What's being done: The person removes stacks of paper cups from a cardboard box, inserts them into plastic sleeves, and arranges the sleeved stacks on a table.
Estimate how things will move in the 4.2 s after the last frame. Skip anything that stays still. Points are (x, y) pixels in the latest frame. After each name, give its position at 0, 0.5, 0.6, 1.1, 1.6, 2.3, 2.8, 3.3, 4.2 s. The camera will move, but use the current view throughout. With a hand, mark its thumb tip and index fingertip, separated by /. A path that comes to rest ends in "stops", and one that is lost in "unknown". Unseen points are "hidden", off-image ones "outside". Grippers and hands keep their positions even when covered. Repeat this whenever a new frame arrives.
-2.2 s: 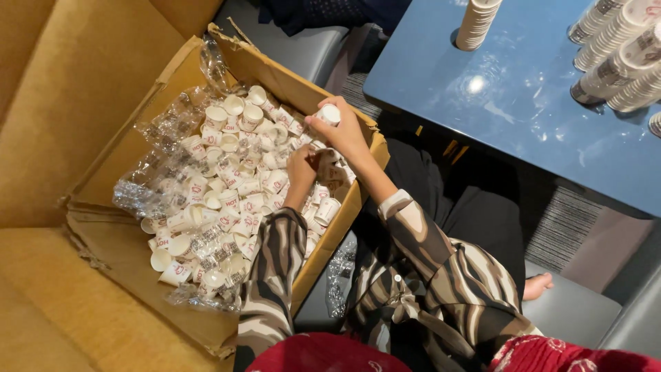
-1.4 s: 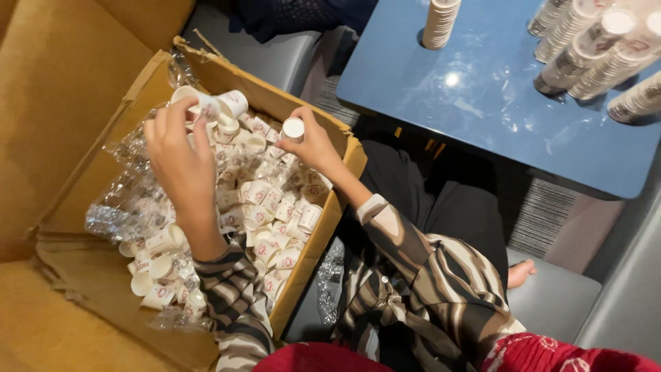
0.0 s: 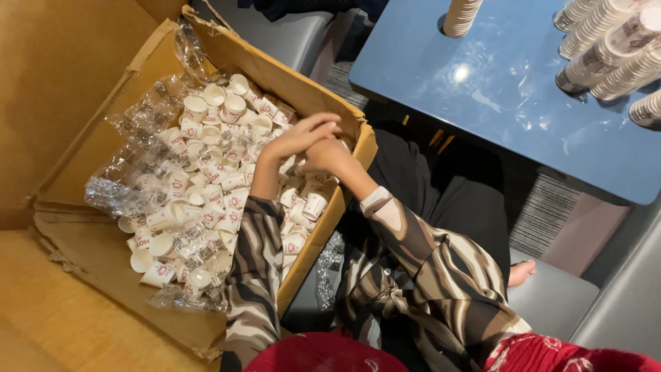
stack of nested white paper cups: (322, 121) (308, 119) (306, 119) (306, 119) (296, 124) (424, 67) (438, 84) (281, 122) (280, 127)
left hand: (329, 122)/(335, 115) (312, 134)/(311, 127) (314, 143)/(311, 132) (284, 134)/(274, 116) (295, 125)/(289, 99) (318, 128)/(298, 81) (297, 141)/(290, 123) (285, 140)/(281, 136) (263, 137)/(252, 116)
right hand: (298, 171)/(307, 160) (292, 129)/(311, 121) (292, 126)/(311, 118) (291, 126)/(309, 119) (286, 138)/(286, 105) (398, 80)/(421, 54) (413, 90)/(437, 75) (278, 142)/(279, 112) (283, 146)/(280, 122)

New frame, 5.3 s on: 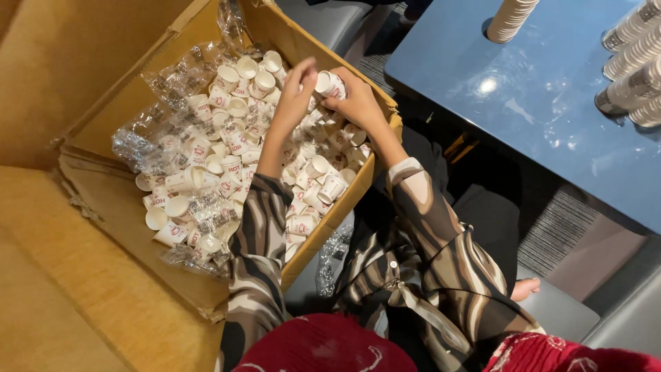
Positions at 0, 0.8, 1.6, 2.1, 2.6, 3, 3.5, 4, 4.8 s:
stack of nested white paper cups: (330, 86) (324, 97) (320, 101) (316, 105) stops
white paper cup with red print: hidden hidden (254, 119) (264, 103) (271, 100) (275, 103) (288, 93) (284, 91) (275, 88)
left hand: (313, 77)/(309, 59) (284, 141)/(273, 113) (268, 131)/(231, 106) (278, 112)/(246, 96) (281, 107)/(255, 86) (285, 113)/(265, 95) (299, 103)/(275, 84) (300, 103)/(281, 81) (288, 93)/(260, 76)
right hand: (325, 105)/(327, 79) (322, 107)/(338, 94) (317, 109)/(329, 94) (313, 111)/(325, 97) (313, 113)/(324, 100) (313, 113)/(325, 100) stops

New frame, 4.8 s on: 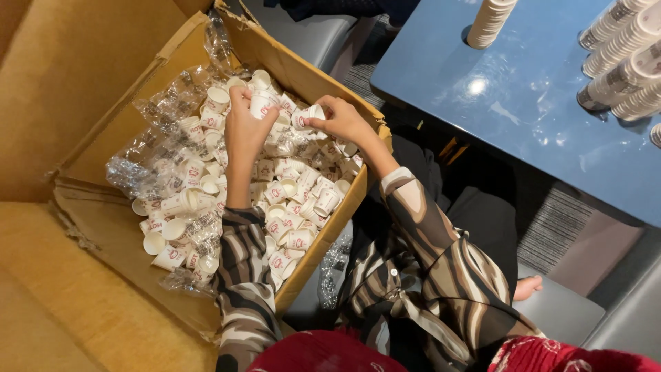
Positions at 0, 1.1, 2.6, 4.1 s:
stack of nested white paper cups: (308, 118) (307, 116) (314, 101) (301, 120)
white paper cup with red print: (264, 103) (270, 111) (306, 105) hidden
left hand: (277, 107)/(249, 93) (284, 118)/(252, 90) (298, 136)/(281, 119) (300, 133)/(287, 107)
right hand: (306, 124)/(316, 108) (305, 123)/(317, 109) (329, 101)/(329, 78) (305, 120)/(301, 104)

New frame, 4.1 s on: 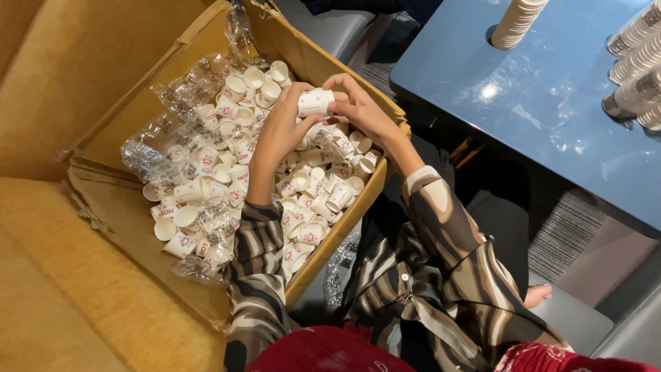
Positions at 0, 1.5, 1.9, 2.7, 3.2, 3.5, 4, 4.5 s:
stack of nested white paper cups: (324, 102) (331, 97) (324, 107) (342, 80) (330, 97) (331, 95) (339, 89) (343, 83)
white paper cup with red print: hidden (285, 137) (304, 77) (339, 72) hidden hidden hidden hidden
white paper cup with red print: hidden hidden hidden hidden hidden (267, 79) (336, 85) hidden
left hand: (322, 116)/(311, 89) (280, 130)/(274, 127) (292, 88)/(283, 56) (315, 120)/(340, 87) (302, 168)/(300, 163) (285, 91)/(273, 80) (319, 89)/(311, 76) (318, 146)/(309, 132)
right hand: (329, 103)/(325, 87) (322, 122)/(333, 102) (318, 132)/(319, 111) (336, 107)/(341, 73) (326, 122)/(325, 87) (327, 121)/(325, 89) (328, 114)/(333, 79) (329, 105)/(337, 80)

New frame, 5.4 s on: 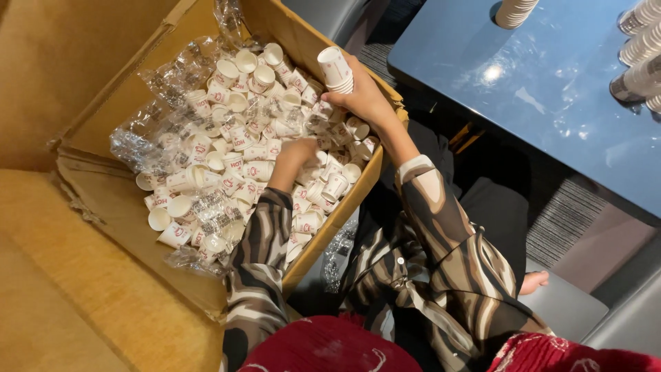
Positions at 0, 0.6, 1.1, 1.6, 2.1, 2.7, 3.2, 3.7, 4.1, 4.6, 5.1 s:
stack of nested white paper cups: (336, 71) (330, 89) (332, 77) (328, 82) (323, 100) (323, 88) (322, 91) stops
white paper cup with red print: hidden (274, 91) (327, 71) hidden hidden hidden hidden hidden hidden hidden hidden
white paper cup with red print: hidden hidden hidden (309, 139) (314, 91) hidden hidden hidden hidden hidden hidden
white paper cup with red print: hidden hidden hidden hidden hidden hidden hidden hidden (258, 103) (296, 84) (312, 87)
left hand: (314, 154)/(306, 148) (294, 103)/(266, 78) (291, 74)/(296, 74) (314, 143)/(307, 130) (321, 96)/(315, 62) (279, 140)/(269, 139) (272, 132)/(273, 133) (273, 140)/(269, 141) (247, 103)/(241, 99) (274, 75)/(286, 66) (326, 102)/(317, 80)
right hand: (322, 99)/(331, 57) (328, 117)/(327, 82) (330, 106)/(332, 75) (325, 110)/(330, 78) (328, 126)/(325, 98) (324, 117)/(325, 89) (323, 119)/(324, 90) (323, 118)/(325, 89) (322, 119)/(324, 91) stops

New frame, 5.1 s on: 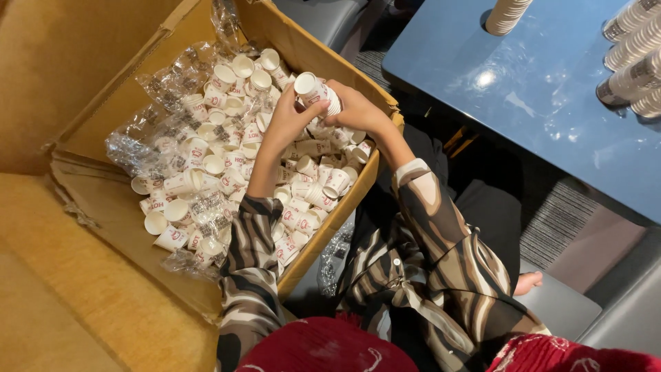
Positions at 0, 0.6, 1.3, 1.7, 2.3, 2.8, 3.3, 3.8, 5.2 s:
stack of nested white paper cups: (321, 97) (322, 84) (322, 85) (320, 102) (321, 111) (330, 76) (317, 99) (328, 103) (321, 101)
white paper cup with red print: (311, 89) (316, 76) hidden hidden hidden hidden hidden hidden hidden
white paper cup with red print: hidden hidden hidden hidden hidden hidden (287, 98) (322, 100) hidden
left hand: (324, 104)/(316, 83) (313, 159)/(313, 159) (296, 98)/(285, 98) (305, 117)/(293, 78) (329, 100)/(313, 61) (333, 154)/(328, 153) (287, 110)/(285, 83) (315, 116)/(323, 62) (324, 97)/(315, 64)
right hand: (324, 124)/(319, 96) (323, 115)/(327, 89) (322, 117)/(326, 89) (327, 130)/(321, 100) (324, 136)/(319, 114) (325, 108)/(330, 77) (325, 123)/(323, 92) (329, 127)/(328, 100) (322, 128)/(321, 98)

